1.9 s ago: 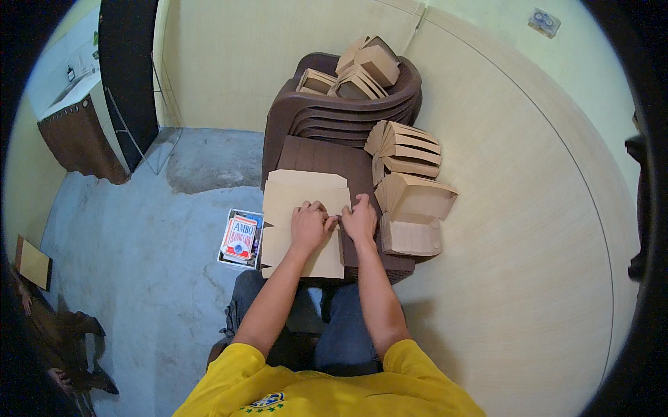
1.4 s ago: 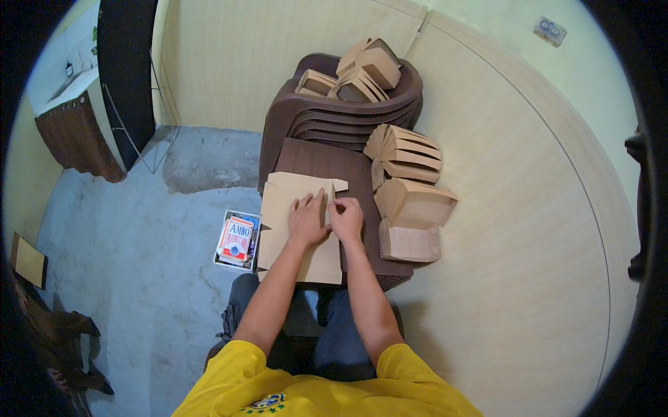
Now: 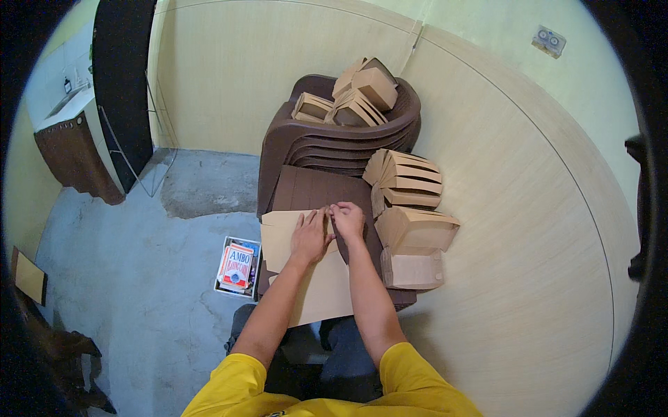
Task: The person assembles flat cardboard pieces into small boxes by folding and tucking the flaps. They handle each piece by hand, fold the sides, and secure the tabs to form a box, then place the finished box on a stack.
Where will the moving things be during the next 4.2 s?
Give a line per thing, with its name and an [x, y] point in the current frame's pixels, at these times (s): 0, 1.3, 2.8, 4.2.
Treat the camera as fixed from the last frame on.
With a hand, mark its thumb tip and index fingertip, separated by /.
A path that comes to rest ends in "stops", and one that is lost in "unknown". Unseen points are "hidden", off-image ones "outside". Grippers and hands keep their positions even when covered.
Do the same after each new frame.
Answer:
brown cardboard box blank: [307, 265] [282, 209] [315, 217] [295, 217]
left hand: [335, 235]/[325, 208] [321, 237]/[321, 234] [326, 257]/[327, 252] [328, 251]/[325, 231]
right hand: [334, 208]/[340, 205] [367, 230]/[364, 221] [330, 267]/[339, 249] [335, 236]/[352, 227]

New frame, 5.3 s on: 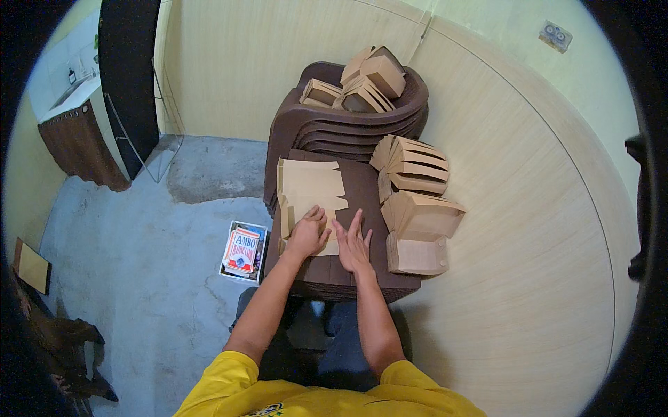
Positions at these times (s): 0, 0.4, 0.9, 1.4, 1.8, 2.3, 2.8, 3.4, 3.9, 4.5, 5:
brown cardboard box blank: [311, 205] [312, 214] [309, 219] [310, 221] [312, 223] [312, 226] [313, 228] [310, 240] stops
left hand: [328, 232]/[323, 218] [326, 229]/[321, 224] [329, 226]/[330, 210] [328, 230]/[330, 217] [332, 227]/[327, 218] [334, 226]/[333, 207] [334, 228]/[332, 203] [338, 219]/[330, 212] [339, 215]/[328, 185] [340, 218]/[331, 192] [337, 216]/[331, 194]
right hand: [337, 227]/[338, 215] [338, 217]/[359, 200] [344, 213]/[347, 206] [330, 232]/[343, 220] [334, 216]/[364, 201] [335, 202]/[339, 197] [326, 222]/[343, 205] [347, 199]/[351, 189] [341, 199]/[343, 189] [348, 198]/[350, 186] [338, 198]/[339, 186]

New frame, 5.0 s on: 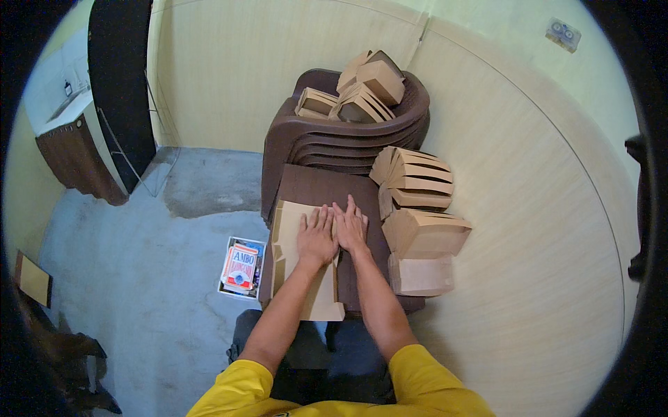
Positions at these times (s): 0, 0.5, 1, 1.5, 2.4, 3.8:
brown cardboard box blank: [306, 260] [307, 253] [308, 245] [312, 243] [323, 237] [313, 235]
left hand: [336, 234]/[329, 210] [333, 211]/[318, 195] [351, 297]/[340, 284] [341, 292]/[337, 284] [329, 281]/[324, 270] [347, 280]/[347, 279]
right hand: [336, 214]/[338, 202] [348, 237]/[349, 228] [347, 259]/[347, 261] [346, 264]/[349, 257] [350, 269]/[358, 255] [349, 274]/[354, 270]

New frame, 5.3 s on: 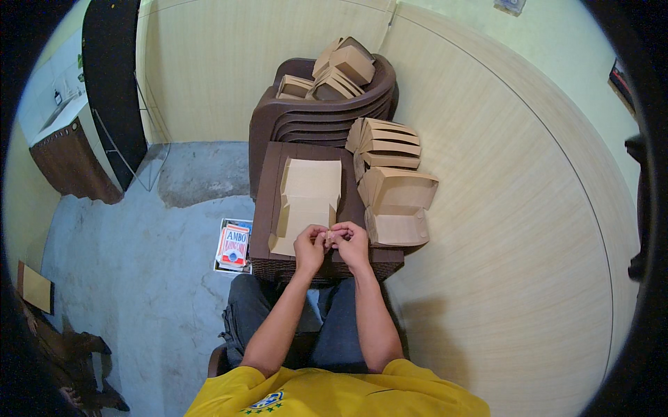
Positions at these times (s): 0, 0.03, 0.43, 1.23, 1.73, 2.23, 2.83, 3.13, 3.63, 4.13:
brown cardboard box blank: [308, 204] [308, 202] [301, 198] [309, 197] [303, 196] [301, 196] [302, 201] [293, 210] stops
left hand: [324, 233]/[325, 230] [325, 233]/[326, 230] [329, 233]/[328, 232] [324, 228]/[325, 226] [330, 229]/[329, 226] [329, 228]/[328, 224] [332, 228]/[330, 225] [333, 230]/[325, 223] [331, 231]/[329, 222] [330, 231]/[333, 219]
right hand: [330, 232]/[331, 227] [330, 231]/[331, 226] [333, 232]/[335, 227] [331, 234]/[331, 235] [334, 231]/[335, 232] [331, 234]/[333, 231] [340, 229]/[342, 229] [341, 229]/[344, 228] [338, 230]/[343, 220] [338, 233]/[340, 232]

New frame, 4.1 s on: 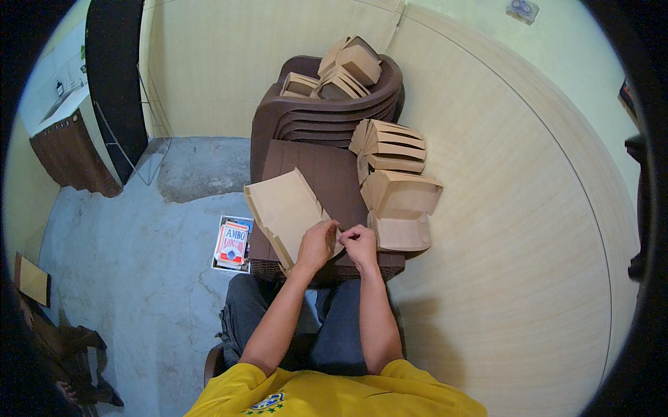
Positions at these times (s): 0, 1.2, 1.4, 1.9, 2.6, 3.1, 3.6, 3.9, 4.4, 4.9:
brown cardboard box blank: [292, 217] [276, 231] [277, 232] [273, 237] [278, 272] [290, 277] [292, 274] [294, 275] [295, 273] [299, 269]
left hand: [331, 236]/[335, 224] [319, 255]/[318, 251] [324, 259]/[325, 253] [328, 243]/[324, 242] [330, 236]/[325, 239] [320, 228]/[320, 235] [326, 239]/[327, 238] stops
right hand: [339, 238]/[341, 237] [342, 242]/[349, 233] [348, 235]/[348, 232] [333, 247]/[336, 232] [327, 248]/[331, 232] [333, 247]/[334, 235] stops

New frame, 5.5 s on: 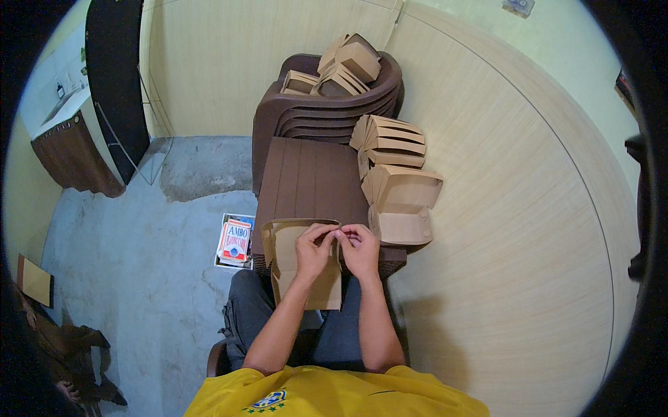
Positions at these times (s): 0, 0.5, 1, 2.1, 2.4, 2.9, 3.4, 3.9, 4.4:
brown cardboard box blank: [303, 263] [303, 261] [303, 259] [299, 229] [301, 231] [303, 228] [300, 231] [300, 244] [298, 239]
left hand: [334, 233]/[335, 227] [331, 232]/[330, 220] [329, 221]/[329, 214] [330, 232]/[328, 227] [334, 235]/[335, 228] [338, 234]/[339, 227] [337, 236]/[340, 227] [335, 234]/[338, 228] [330, 228]/[329, 223]
right hand: [338, 232]/[342, 228] [338, 229]/[342, 229] [335, 245]/[334, 229] [344, 238]/[344, 237] [346, 235]/[346, 232] [349, 232]/[350, 231] [346, 235]/[345, 232] [345, 235]/[344, 229] [345, 241]/[337, 232]

